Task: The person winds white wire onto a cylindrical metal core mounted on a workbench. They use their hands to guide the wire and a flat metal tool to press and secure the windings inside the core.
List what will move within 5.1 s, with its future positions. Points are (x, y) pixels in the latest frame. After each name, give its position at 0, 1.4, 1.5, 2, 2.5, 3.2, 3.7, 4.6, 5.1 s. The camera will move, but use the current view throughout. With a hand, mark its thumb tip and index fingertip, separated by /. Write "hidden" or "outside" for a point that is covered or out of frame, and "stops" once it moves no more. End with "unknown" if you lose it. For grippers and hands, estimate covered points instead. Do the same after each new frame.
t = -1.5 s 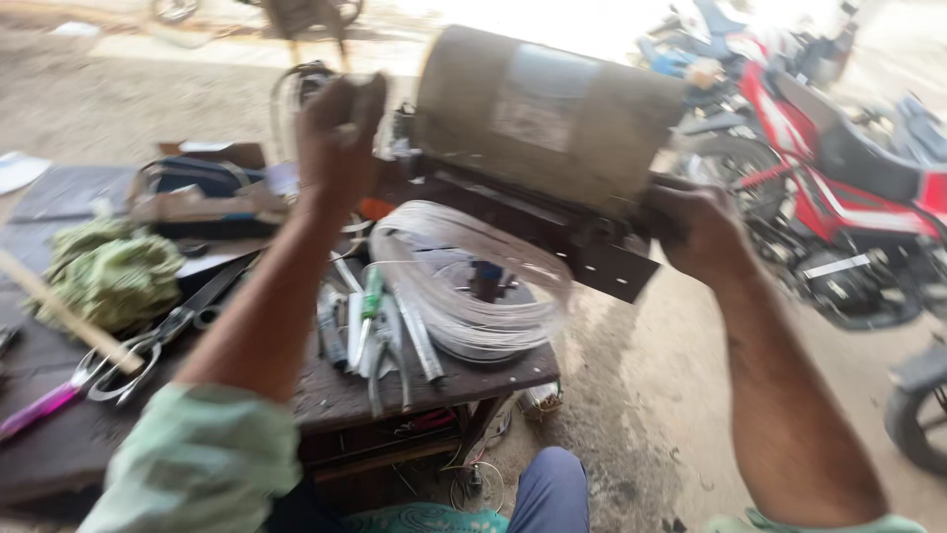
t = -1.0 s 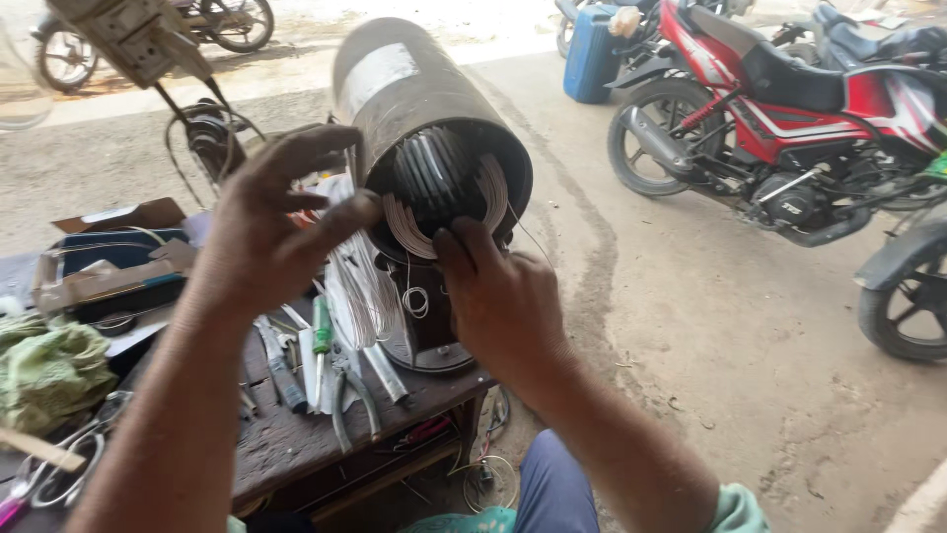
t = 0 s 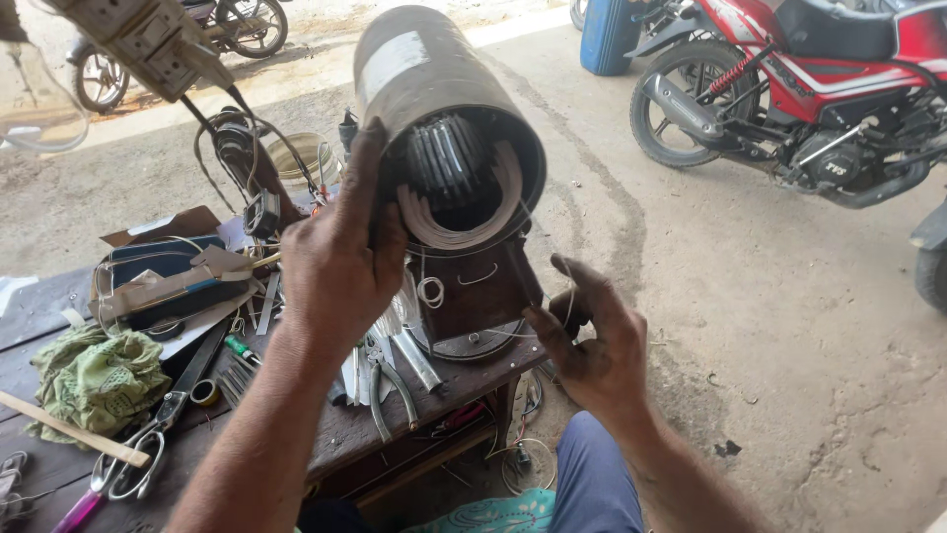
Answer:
cylindrical metal motor housing: (447, 126) (451, 150) (451, 145) (543, 193) (457, 116) (453, 183) (455, 175) (475, 183) (475, 183)
brown metal swivel stand: (473, 289) (473, 297) (471, 298) (512, 294) (519, 273) (486, 292) (505, 244) (502, 261) (502, 261)
white insulation sheet: hidden hidden hidden hidden hidden hidden (342, 377) (359, 389) (273, 326)
left hand: (391, 200)/(366, 125) (424, 218)/(372, 105) (417, 211)/(383, 103) (481, 187)/(507, 122) (507, 185)/(510, 65) (408, 238)/(376, 192) (306, 354)/(298, 350) (355, 353)/(322, 323) (283, 314)/(229, 277)
right hand: (534, 312)/(561, 262) (515, 283)/(519, 261) (517, 286)/(519, 263) (569, 266)/(582, 244) (583, 220)/(589, 230) (568, 254)/(577, 275) (652, 235)/(625, 257) (516, 448)/(515, 439) unknown

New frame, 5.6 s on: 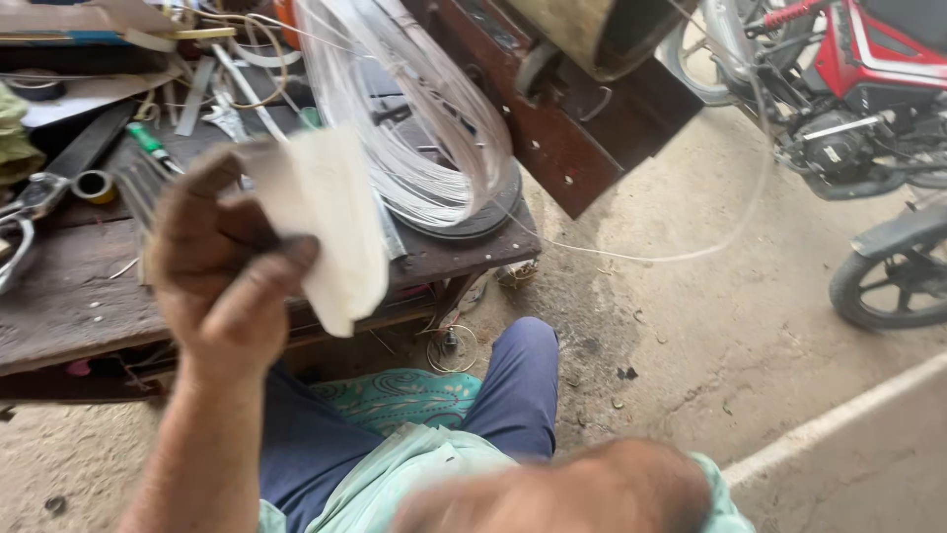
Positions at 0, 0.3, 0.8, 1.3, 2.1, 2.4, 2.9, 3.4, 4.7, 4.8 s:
cylindrical metal motor housing: (614, 27) (614, 27) (614, 27) (614, 27) (614, 27) outside outside stops
brown metal swivel stand: (555, 111) (555, 111) (555, 111) (555, 111) (555, 111) (541, 111) (529, 148) (535, 152) (522, 138) (523, 140)
white insulation sheet: (326, 222) (437, 319) (460, 387) (510, 312) (834, 220) (769, 127) (651, 32) outside hidden hidden
left hand: (299, 240)/(262, 164) (398, 334)/(407, 264) (474, 360)/(488, 328) (481, 316)/(496, 291) (648, 239)/(661, 170) (598, 226)/(572, 213) (533, 248)/(527, 214) (538, 247)/(532, 217) (554, 254)/(542, 224) (552, 253)/(539, 222)
right hand: outside (494, 319)/(550, 210) (485, 395)/(481, 344) (538, 325)/(546, 309) (831, 272)/(853, 248) (788, 189)/(804, 170) (668, 125)/(668, 74) (666, 96)/(656, 23) (613, 0)/outside (618, 5)/outside

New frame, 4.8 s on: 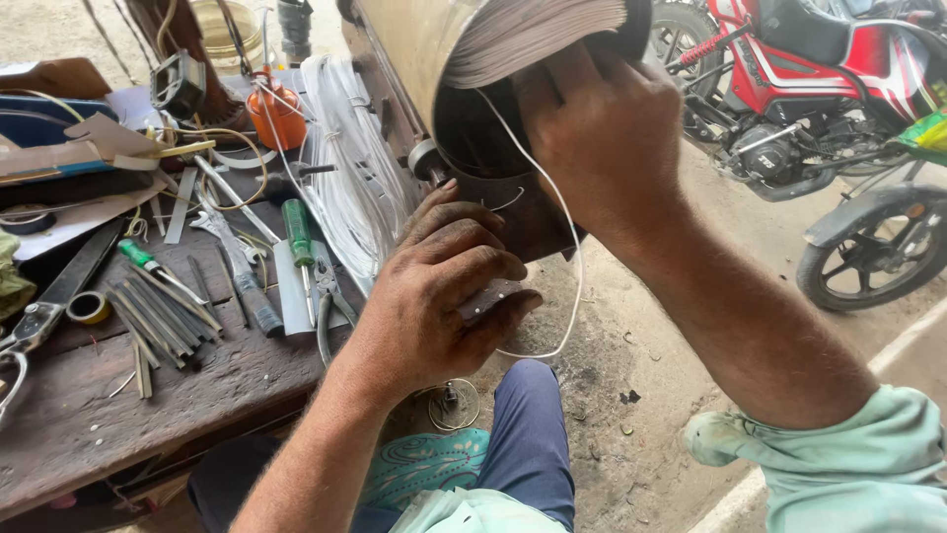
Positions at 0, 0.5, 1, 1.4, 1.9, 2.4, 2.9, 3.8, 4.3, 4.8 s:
brown metal swivel stand: (488, 207) (473, 210) stops
white insulation sheet: (290, 289) (290, 289) (290, 289) (290, 289) (290, 289) (280, 267) (376, 369) (423, 404) (479, 399) (552, 155)
left hand: (531, 301)/(515, 277) (519, 303)/(505, 281) (462, 304)/(450, 301) (479, 378)/(473, 407) (222, 329)/(212, 318) (289, 274)/(253, 227) (376, 399)/(295, 335) (403, 416)/(412, 397) (445, 394)/(446, 384) (465, 385)/(457, 362)
right hand: (548, 88)/(547, 82) (543, 132)/(556, 111) (491, 383)/(499, 373) (486, 429)/(497, 414) (510, 451)/(496, 429) (471, 491)/(461, 455) (431, 396)/(435, 317) (456, 414)/(447, 397) (503, 406)/(491, 372) (588, 177)/(587, 130)

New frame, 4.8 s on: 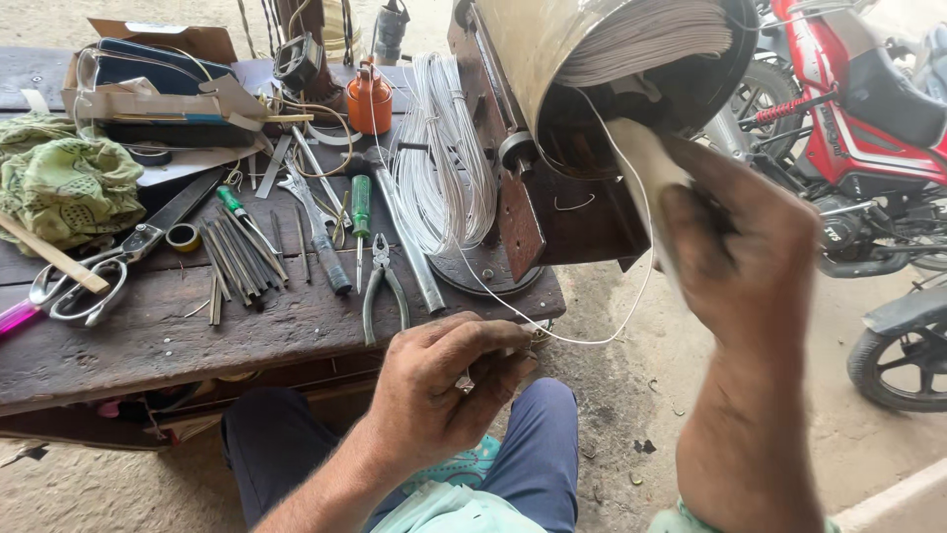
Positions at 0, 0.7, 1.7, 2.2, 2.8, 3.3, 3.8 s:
cylindrical metal motor housing: (621, 74) (621, 74) (621, 74) (621, 74) (621, 74) (621, 74) (606, 41)
white insulation sheet: (648, 170) (592, 135) (596, 159) hidden hidden (574, 108) (574, 108)
left hand: (527, 366)/(524, 342) (500, 383)/(495, 364) (479, 397)/(479, 378) (473, 384)/(473, 367) (337, 353)/(336, 343) (360, 213)/(354, 211) (393, 114)/(415, 70)
right hand: (681, 196)/(688, 152) (600, 127)/(608, 102) (601, 206)/(619, 187) unknown

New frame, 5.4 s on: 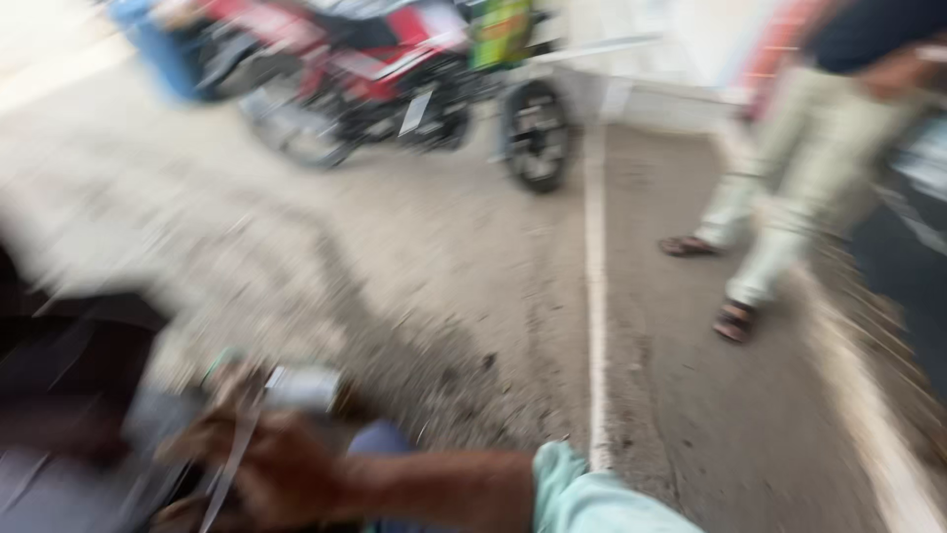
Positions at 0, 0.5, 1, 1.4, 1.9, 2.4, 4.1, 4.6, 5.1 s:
left hand: (98, 461)/(68, 452) outside outside outside outside outside outside unknown
right hand: (179, 483)/(167, 447) (140, 526)/(87, 459) (185, 417)/(173, 374) (241, 388)/(199, 376) outside/(46, 505) outside outside unknown

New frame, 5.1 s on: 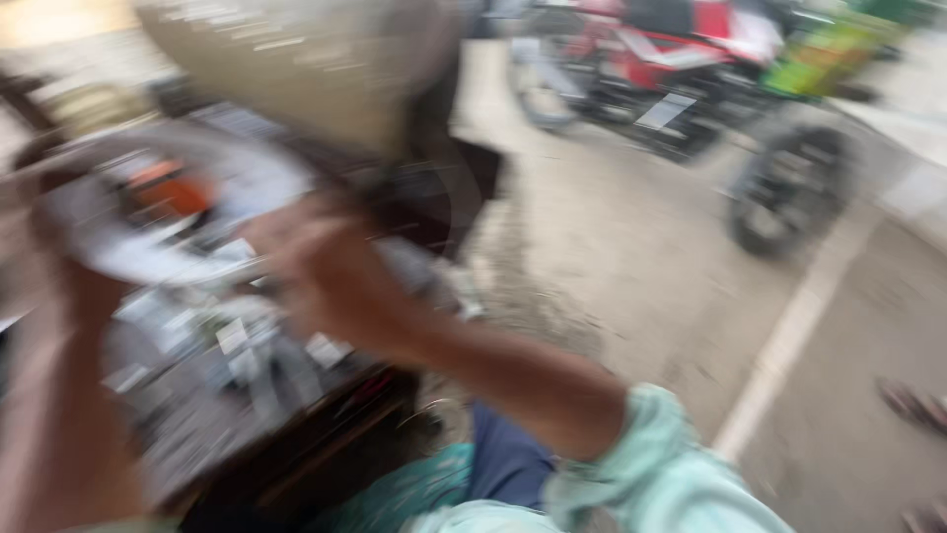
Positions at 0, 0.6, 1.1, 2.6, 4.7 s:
white wire coil: (170, 200) (170, 190) (166, 146) (463, 444) (294, 422)
right hand: (235, 292)/(250, 262) (251, 203)/(269, 195) (300, 176)/(297, 175) (457, 393)/(428, 359) (512, 356)/(488, 271)

